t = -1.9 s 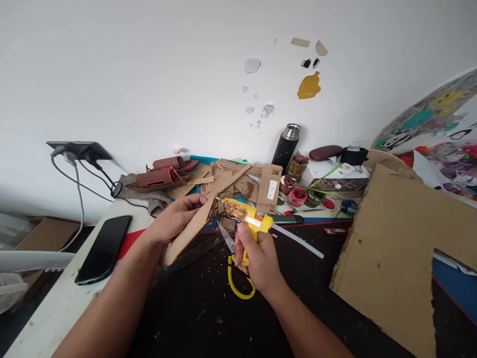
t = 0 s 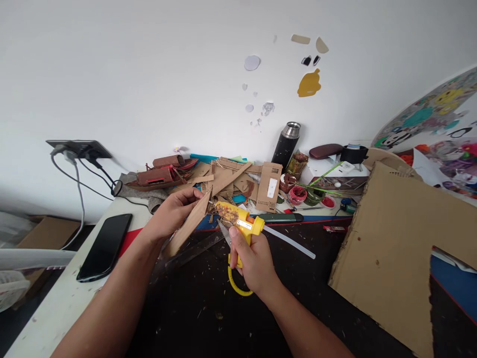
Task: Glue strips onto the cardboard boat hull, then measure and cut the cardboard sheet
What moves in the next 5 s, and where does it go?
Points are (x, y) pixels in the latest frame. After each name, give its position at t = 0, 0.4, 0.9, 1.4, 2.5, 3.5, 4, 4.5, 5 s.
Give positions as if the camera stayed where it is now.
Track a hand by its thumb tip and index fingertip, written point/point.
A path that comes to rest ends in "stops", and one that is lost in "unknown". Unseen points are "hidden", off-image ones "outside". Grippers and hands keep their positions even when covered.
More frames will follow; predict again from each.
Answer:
left hand: (210, 201)/(204, 204) (212, 201)/(205, 204) (212, 200)/(205, 205) (211, 198)/(203, 202) (211, 199)/(203, 201) (208, 200)/(199, 200) (206, 197)/(198, 198) (205, 195)/(198, 197) (200, 192)/(194, 195)
right hand: (230, 224)/(232, 265) (232, 222)/(233, 263) (233, 222)/(234, 263) (232, 224)/(233, 261) (227, 228)/(231, 267) (223, 231)/(229, 267) (223, 231)/(216, 249) (224, 230)/(217, 248) (223, 230)/(221, 252)

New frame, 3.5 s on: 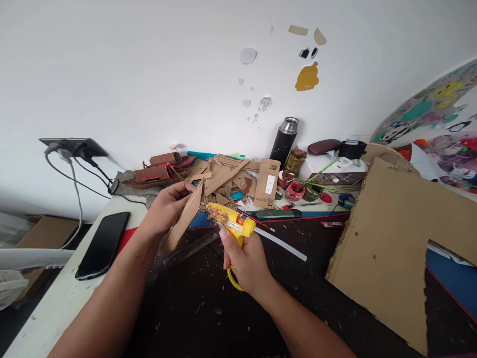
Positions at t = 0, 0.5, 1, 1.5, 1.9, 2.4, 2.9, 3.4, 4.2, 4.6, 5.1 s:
left hand: (205, 197)/(197, 197) (203, 194)/(195, 195) (202, 192)/(195, 194) (197, 189)/(191, 192) (194, 190)/(192, 193) (191, 189)/(190, 192) (192, 190)/(191, 192) (192, 190)/(191, 192) (194, 191)/(193, 194) stops
right hand: (220, 228)/(227, 263) (220, 227)/(214, 246) (221, 227)/(215, 245) (220, 227)/(219, 248) (219, 228)/(222, 251) (219, 229)/(223, 252) (219, 229)/(223, 253) (220, 228)/(224, 254) stops

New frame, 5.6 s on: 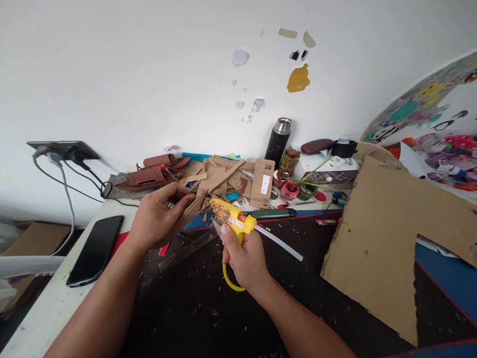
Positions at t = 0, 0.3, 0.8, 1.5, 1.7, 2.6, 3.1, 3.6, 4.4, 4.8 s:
yellow hot glue gun: (234, 219) (237, 218) (210, 243) (173, 303) stops
cardboard boat hull: (187, 214) (187, 215) (153, 212) (155, 219) (170, 221) (205, 241) (206, 242) (207, 251) (205, 253) (204, 254)
left hand: (191, 196)/(192, 197) (193, 196)/(193, 198) (161, 184)/(160, 184) (174, 185)/(170, 190) (190, 193)/(187, 195) (208, 202)/(204, 202) (212, 205)/(212, 198) (216, 210)/(218, 204) (216, 208)/(217, 207) (216, 207)/(215, 208)
right hand: (222, 223)/(225, 256) (226, 220)/(225, 252) (196, 256)/(200, 264) (180, 314)/(180, 285) (186, 262)/(188, 262) (209, 222)/(215, 218) unknown

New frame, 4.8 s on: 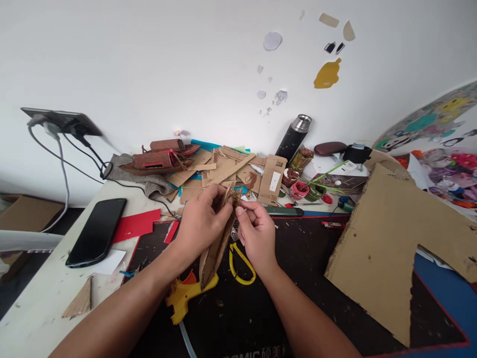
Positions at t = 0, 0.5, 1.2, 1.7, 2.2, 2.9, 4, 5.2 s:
cardboard boat hull: (215, 247) (213, 249) (213, 253) (212, 254) (211, 254) (211, 256) (210, 258) (209, 265)

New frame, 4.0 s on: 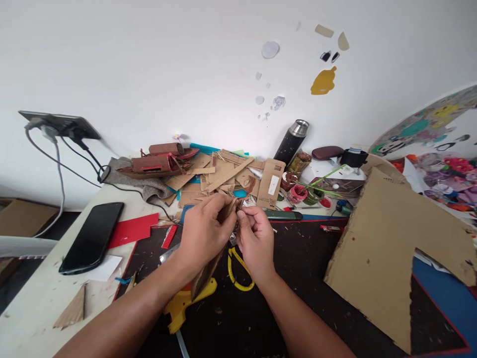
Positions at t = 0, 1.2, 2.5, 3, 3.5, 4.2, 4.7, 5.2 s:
cardboard boat hull: (209, 264) (207, 271) (208, 276) (201, 268) (209, 268) stops
left hand: (231, 208)/(233, 210) (230, 209)/(232, 211) (233, 211)/(234, 213) (223, 202)/(224, 205) (231, 205)/(229, 208) (233, 206)/(233, 208) stops
right hand: (239, 211)/(240, 217) (239, 211)/(239, 219) (241, 214)/(239, 223) (231, 206)/(229, 212) (236, 211)/(235, 216) stops

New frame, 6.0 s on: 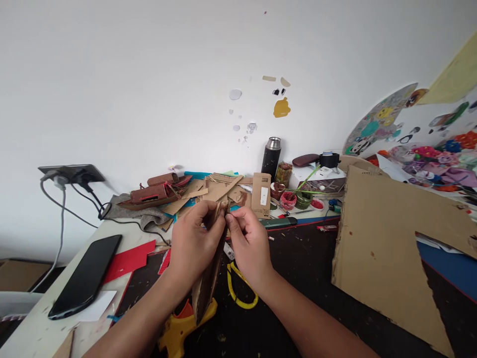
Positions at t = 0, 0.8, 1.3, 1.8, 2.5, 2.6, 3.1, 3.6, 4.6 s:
right hand: (228, 216)/(227, 222) (227, 216)/(228, 222) (227, 216)/(228, 224) (227, 216)/(228, 223) (227, 216)/(228, 223) (227, 216)/(228, 223) (227, 216)/(228, 222) (227, 216)/(227, 223) (218, 223)/(219, 218)

